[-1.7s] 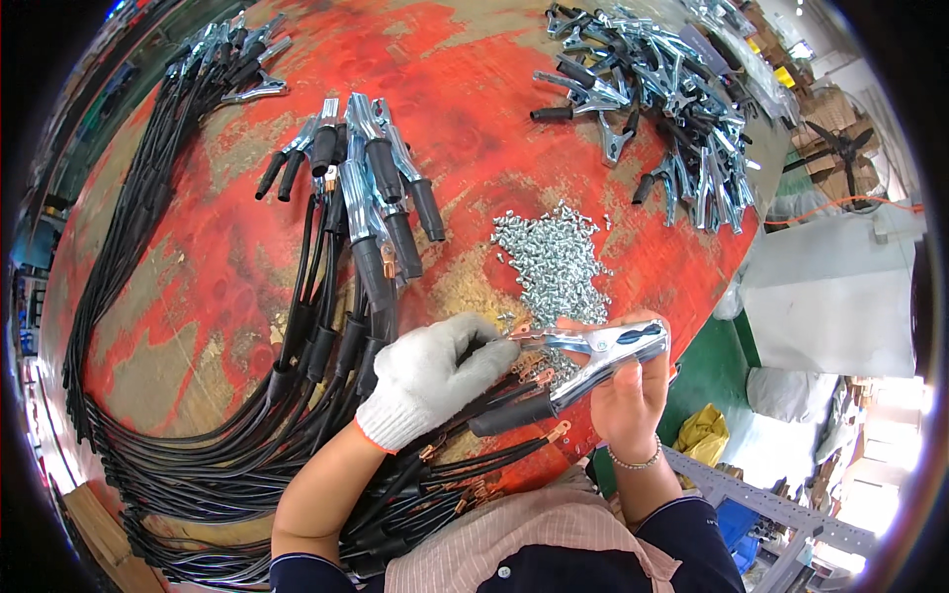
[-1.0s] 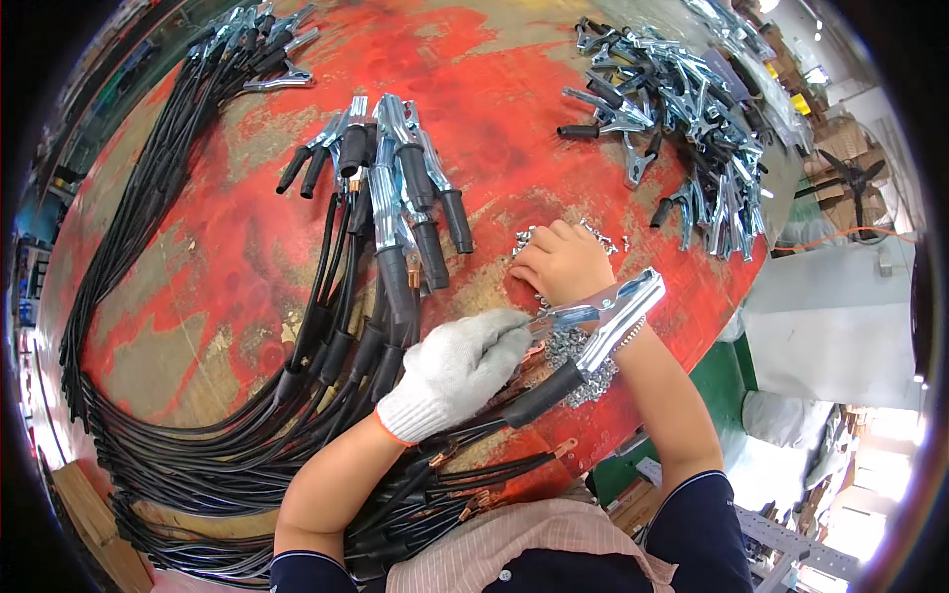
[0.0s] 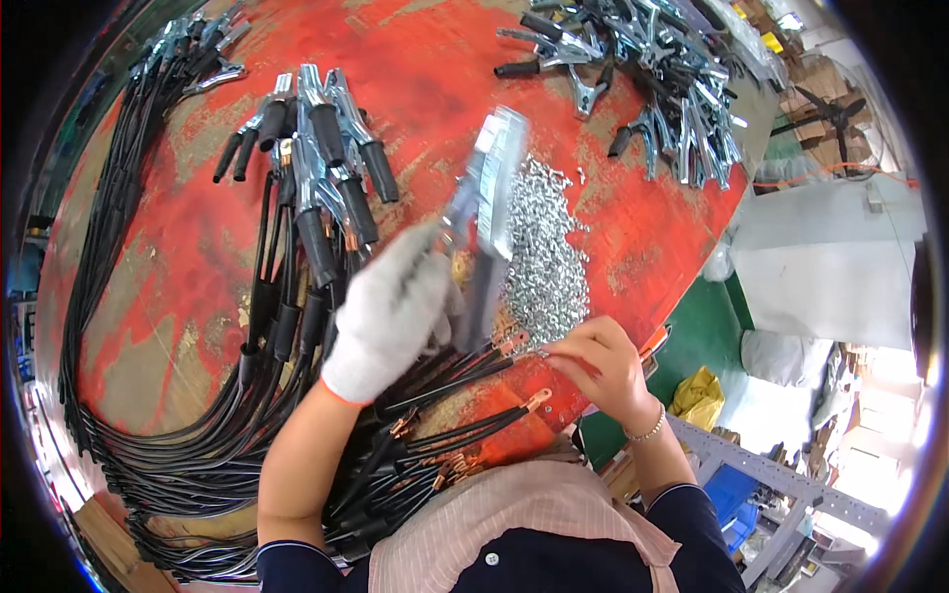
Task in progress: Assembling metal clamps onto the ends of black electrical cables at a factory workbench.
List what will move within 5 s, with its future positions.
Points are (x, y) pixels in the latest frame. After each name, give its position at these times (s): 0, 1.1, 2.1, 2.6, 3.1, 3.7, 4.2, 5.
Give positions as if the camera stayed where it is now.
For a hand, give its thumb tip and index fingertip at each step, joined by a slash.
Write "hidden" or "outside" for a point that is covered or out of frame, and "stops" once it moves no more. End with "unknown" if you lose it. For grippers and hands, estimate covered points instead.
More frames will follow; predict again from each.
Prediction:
silver clamp with black grip: (488, 208) (515, 224) (515, 216) (515, 220) (522, 218) stops
black cable with copper lug: (442, 240) (450, 269) (449, 265) stops
left hand: (435, 258)/(446, 233) (458, 282)/(463, 255) stops
right hand: (555, 363)/(555, 352) (529, 277)/(536, 264) (463, 271)/(467, 245) (466, 268)/(470, 248) (471, 264)/(472, 245) (466, 265)/(467, 243) (465, 263)/(471, 243) (474, 272)/(474, 247)

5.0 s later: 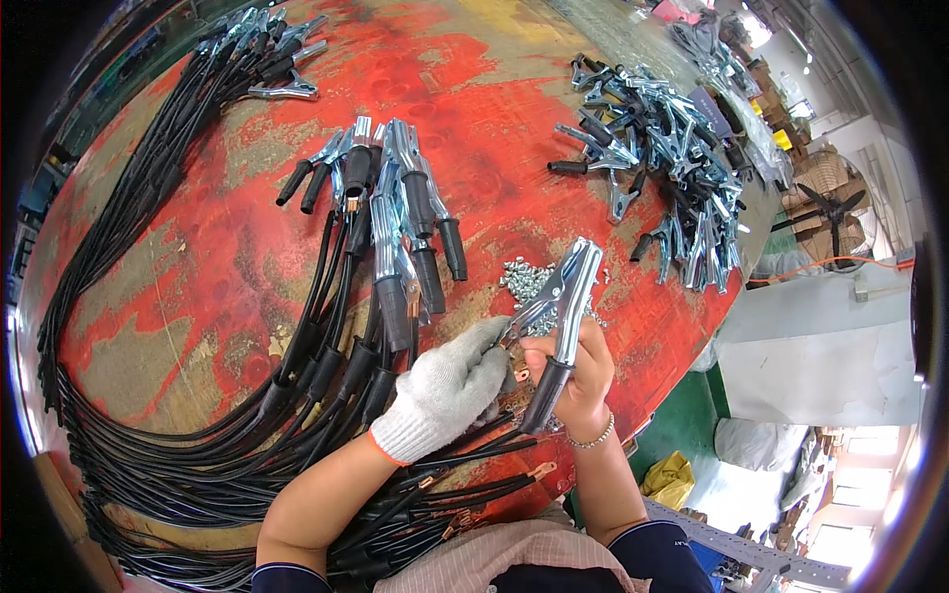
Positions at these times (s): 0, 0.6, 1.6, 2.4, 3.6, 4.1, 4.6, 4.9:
silver clamp with black grip: (565, 311) (567, 312) (491, 244) (458, 225) stops
silver clamp with black grip: (660, 240) (660, 240) (660, 238) (693, 367) (614, 406) (612, 393) (515, 296) (541, 316)
black cable with copper lug: (498, 341) (499, 341) (445, 282) (412, 310) stops
black cable with copper lug: hidden hidden hidden (504, 374) (497, 384) (518, 374) (466, 318) (486, 324)
left hand: (496, 358)/(500, 331) (496, 358)/(504, 330) (431, 319)/(435, 290) (494, 390)/(477, 377) (521, 394)/(491, 391) (518, 384)/(510, 373) (479, 323)/(488, 324) (490, 332)/(503, 333)
right hand: (516, 354)/(526, 335) (517, 359)/(523, 333) (636, 247)/(650, 231) (692, 410)/(697, 334) (505, 475)/(592, 409) (519, 465)/(602, 382) (513, 358)/(513, 352) (507, 351)/(515, 348)

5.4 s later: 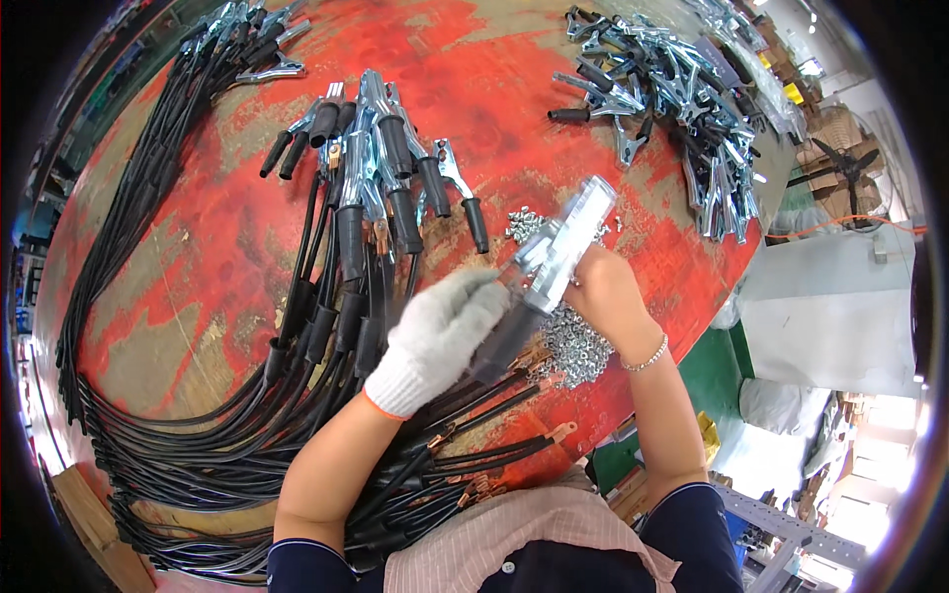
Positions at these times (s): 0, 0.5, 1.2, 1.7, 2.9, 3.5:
silver clamp with black grip: (552, 267) (532, 249) (585, 283) (598, 303) (528, 250) (580, 276)
black cable with copper lug: (497, 280) (484, 274) (509, 292) (514, 307) (487, 283) (512, 308)
left hand: (498, 282)/(505, 271) (482, 284)/(493, 277) (509, 307)/(514, 300) (514, 320)/(525, 322) (495, 284)/(506, 274) (514, 324)/(516, 295)
right hand: (553, 279)/(553, 267) (527, 298)/(528, 290) (539, 296)/(530, 285) (549, 298)/(538, 289) (564, 399)/(567, 393) (549, 318)/(559, 303)

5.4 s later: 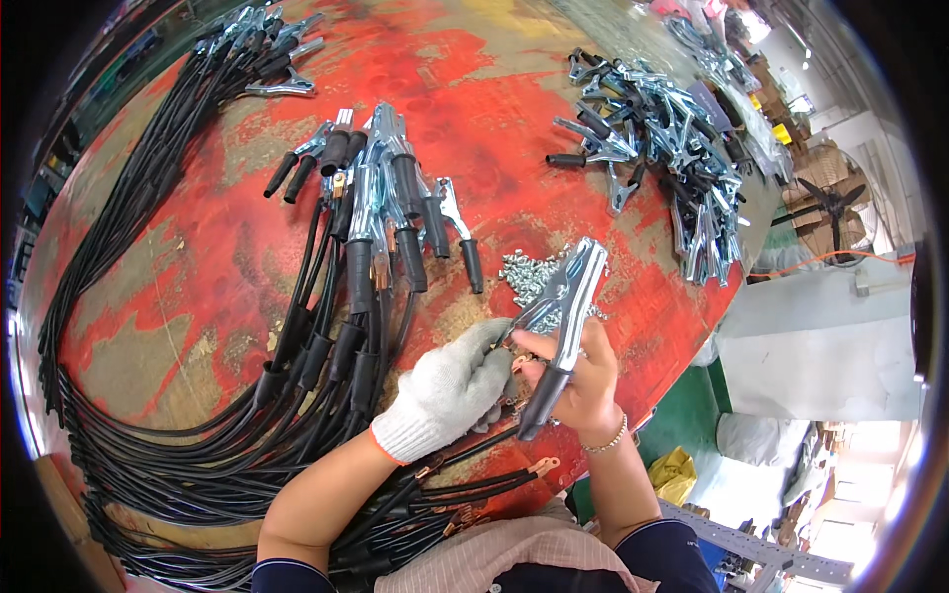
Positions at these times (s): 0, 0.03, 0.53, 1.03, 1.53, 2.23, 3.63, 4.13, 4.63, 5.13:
silver clamp with black grip: (568, 316) (568, 316) (556, 309) (457, 232) (475, 240) stops
silver clamp with black grip: (620, 190) (620, 190) (620, 190) (622, 194) (684, 347) (631, 387) (608, 400) (532, 300) (583, 359) (589, 372)
black cable with copper lug: (500, 342) (500, 342) (492, 335) (418, 274) (433, 322) stops
black cable with copper lug: hidden hidden hidden hidden (491, 373) (498, 370) (522, 387) (486, 319) (510, 362) (512, 370)
left hand: (500, 359)/(505, 335) (500, 360)/(504, 335) (488, 354)/(491, 323) (414, 298)/(406, 289) (484, 388)/(466, 375) (499, 379)/(490, 385) (522, 400)/(522, 385) (488, 334)/(499, 329) (509, 378)/(508, 369) (514, 383)/(512, 376)
right hand: (525, 365)/(526, 341) (523, 366)/(523, 341) (541, 338)/(543, 317) (606, 209)/(627, 200) (677, 377)/(653, 328) (659, 390)/(633, 348) (634, 398)/(601, 357) (532, 341)/(535, 334) (534, 330)/(538, 329) (549, 368)/(538, 356)

